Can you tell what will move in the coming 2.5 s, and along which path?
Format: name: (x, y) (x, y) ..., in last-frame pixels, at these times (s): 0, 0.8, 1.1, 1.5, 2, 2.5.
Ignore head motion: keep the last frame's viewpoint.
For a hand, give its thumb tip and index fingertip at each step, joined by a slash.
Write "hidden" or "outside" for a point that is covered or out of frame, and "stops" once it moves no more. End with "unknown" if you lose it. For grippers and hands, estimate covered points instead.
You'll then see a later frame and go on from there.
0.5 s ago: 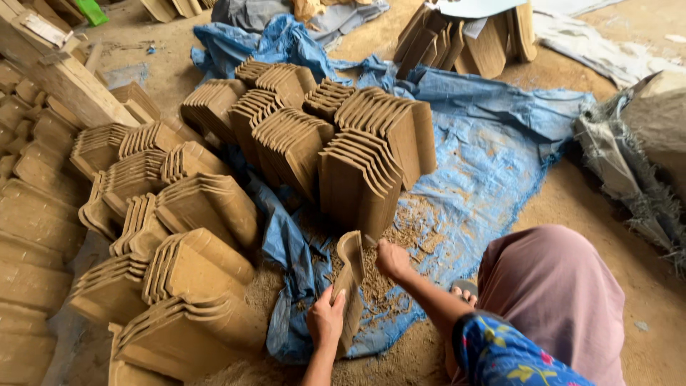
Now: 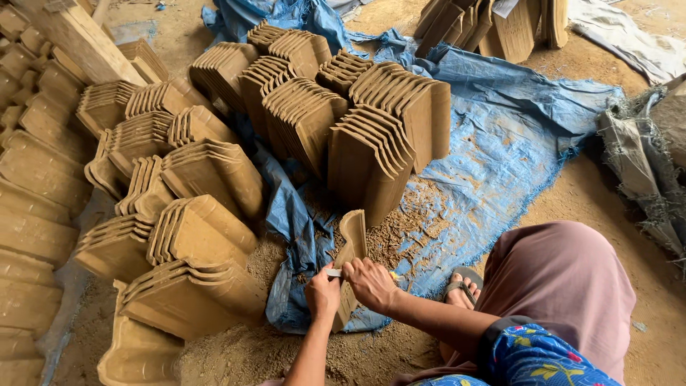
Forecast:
brown clay roof tile: (348, 266) (353, 270) (351, 268) (331, 242) (409, 255) (425, 212)
small trimming knife: (338, 273) (369, 230) (381, 212) (399, 186) (412, 187) (435, 172)
left hand: (335, 277)/(335, 264) (349, 274)/(341, 269) (338, 261)/(337, 263) (265, 262)/(260, 253) (341, 279)/(318, 267) (329, 282)/(318, 268)
right hand: (349, 272)/(350, 274) (395, 231)/(396, 240) (407, 289)/(415, 293) (393, 201)/(411, 212) (411, 214)/(405, 201) (446, 179)/(447, 171)

